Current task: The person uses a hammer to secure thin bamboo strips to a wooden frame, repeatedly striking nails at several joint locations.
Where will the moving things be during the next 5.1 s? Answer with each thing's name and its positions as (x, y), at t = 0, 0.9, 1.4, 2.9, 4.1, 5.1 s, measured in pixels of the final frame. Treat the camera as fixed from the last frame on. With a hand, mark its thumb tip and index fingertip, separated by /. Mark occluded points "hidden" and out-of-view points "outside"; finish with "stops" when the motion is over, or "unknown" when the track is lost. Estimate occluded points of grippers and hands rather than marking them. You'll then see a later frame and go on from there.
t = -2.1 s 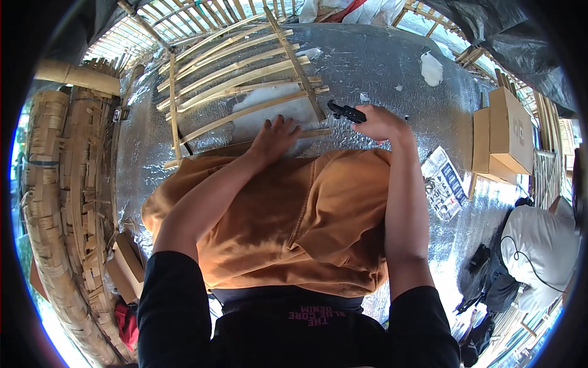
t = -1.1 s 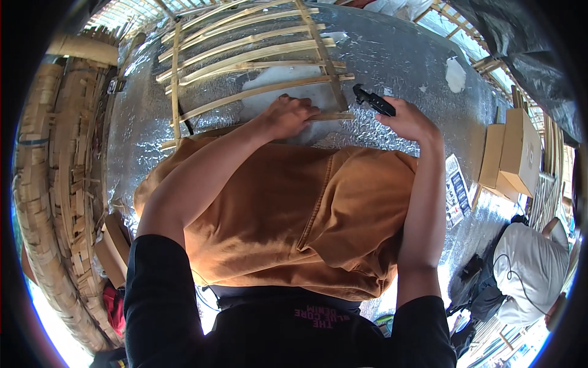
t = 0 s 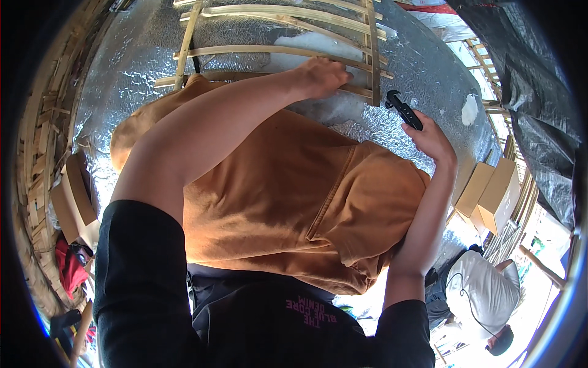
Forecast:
black multi-tool claw hammer: (404, 110) (407, 108) (411, 100) (397, 84) (421, 90) (408, 93)
thin bamboo strip: (266, 77) (271, 73) (271, 74) (268, 60) (273, 61) (275, 60)
left hand: (337, 87)/(344, 79) (339, 80)/(348, 72) (334, 86)/(342, 78) (331, 68)/(345, 59) (344, 73)/(329, 57) (357, 87)/(368, 57)
right hand: (404, 126)/(405, 116) (404, 122)/(408, 115) (407, 110)/(411, 110) (386, 84)/(387, 85) (416, 99)/(417, 103) (404, 101)/(408, 104)

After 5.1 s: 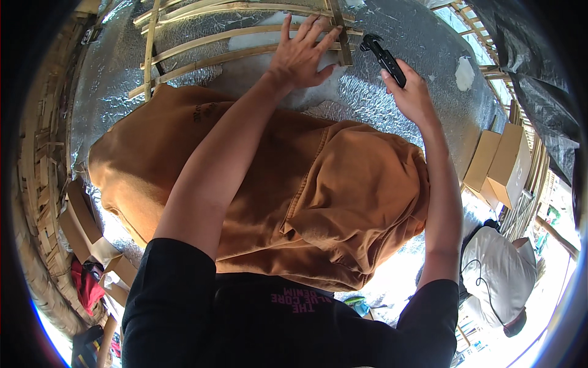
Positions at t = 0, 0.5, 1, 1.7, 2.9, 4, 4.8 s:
black multi-tool claw hammer: (386, 61) (381, 60) (383, 59) (382, 61) (404, 37) (394, 50) (391, 51)
thin bamboo strip: (237, 54) (238, 55) (236, 58) (240, 57) (237, 60) (288, 45) (285, 45)
left hand: (330, 65)/(334, 31) (345, 70)/(346, 32) (342, 70)/(325, 41) (345, 61)/(338, 25) (348, 64)/(337, 24) (337, 45)/(334, 36) (332, 47)/(328, 42)
right hand: (382, 70)/(388, 73) (378, 72)/(382, 75) (381, 71)/(386, 75) (381, 73)/(385, 75) (396, 50)/(397, 53) (391, 57)/(394, 64) (391, 57)/(393, 64)

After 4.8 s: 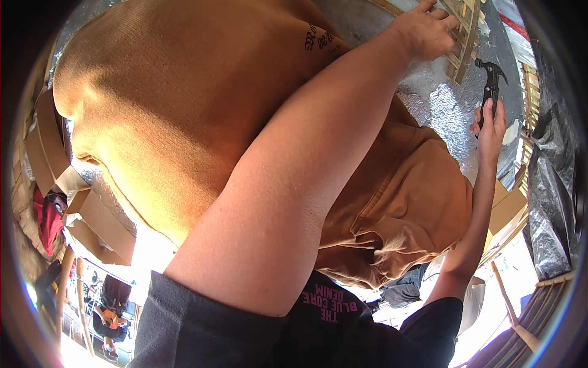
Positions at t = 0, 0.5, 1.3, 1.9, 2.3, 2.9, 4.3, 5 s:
black multi-tool claw hammer: (490, 92) (489, 90) (499, 97) (499, 94) (483, 85) (484, 97) (477, 96) (476, 96)
right hand: (488, 98)/(483, 101) (486, 98)/(480, 101) (492, 103)/(487, 106) (494, 104)/(487, 104) (488, 95)/(484, 105) (477, 105)/(478, 110) (468, 107)/(472, 110) (476, 99)/(480, 101)

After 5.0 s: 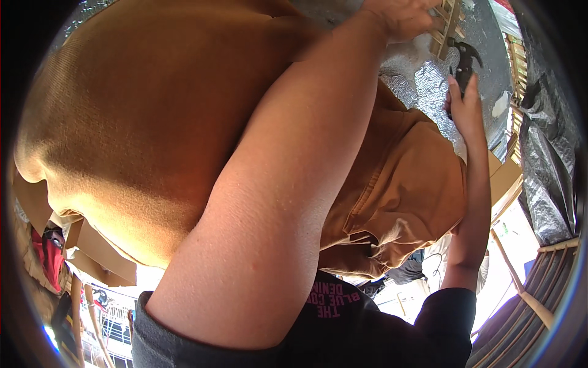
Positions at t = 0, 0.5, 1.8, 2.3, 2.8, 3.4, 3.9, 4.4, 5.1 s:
black multi-tool claw hammer: (463, 70) (455, 65) (519, 86) (471, 55) (464, 71) (515, 83) (477, 59) (533, 120) (457, 66)
left hand: (430, 27)/(432, 16) (422, 30)/(436, 15) (400, 23)/(407, 11) (402, 27)/(414, 5) (408, 33)/(431, 4) (408, 27)/(433, 2) (409, 28)/(433, 1) (415, 28)/(429, 0) (408, 19)/outside
right hand: (463, 73)/(467, 75) (445, 75)/(447, 75) (504, 81)/(502, 79) (471, 66)/(466, 71) (461, 66)/(453, 68) (495, 74)/(495, 74) (472, 68)/(474, 67) (525, 102)/(524, 99) (458, 73)/(465, 72)

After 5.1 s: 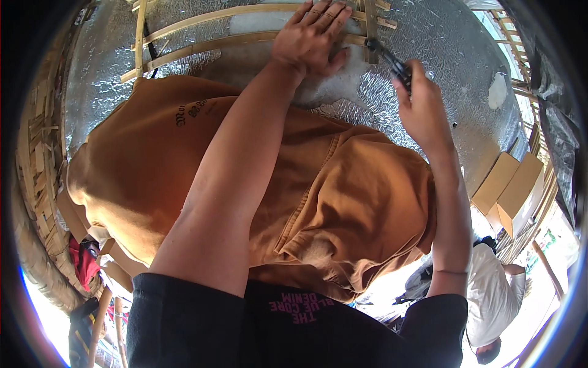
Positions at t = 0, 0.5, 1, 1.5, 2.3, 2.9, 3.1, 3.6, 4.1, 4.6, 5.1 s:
black multi-tool claw hammer: (395, 66) (429, 57) (459, 43) (432, 44) (473, 58) (439, 42) (405, 48) (391, 67) (410, 63) (452, 60) (436, 57)
right hand: (397, 73)/(408, 68) (419, 71)/(427, 69) (431, 53)/(437, 49) (424, 58)/(432, 62) (449, 57)/(456, 53) (419, 52)/(428, 52) (405, 66)/(413, 59) (389, 82)/(405, 79) (402, 73)/(416, 63) (415, 77)/(426, 68) (418, 72)/(424, 66)

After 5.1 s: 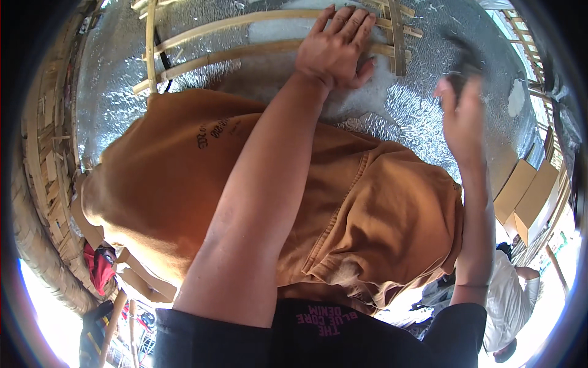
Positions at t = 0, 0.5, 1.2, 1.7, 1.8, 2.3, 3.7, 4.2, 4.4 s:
black multi-tool claw hammer: (462, 72) (446, 72) (431, 62) (468, 56) (429, 64) (424, 55) (449, 61) (427, 65) (428, 65)
right hand: (445, 87)/(451, 81) (434, 89)/(444, 88) (432, 74)/(440, 74) (440, 69)/(451, 68) (428, 77)/(439, 74) (425, 69)/(435, 68) (436, 74)/(445, 74) (423, 79)/(433, 75) (422, 81)/(432, 79)

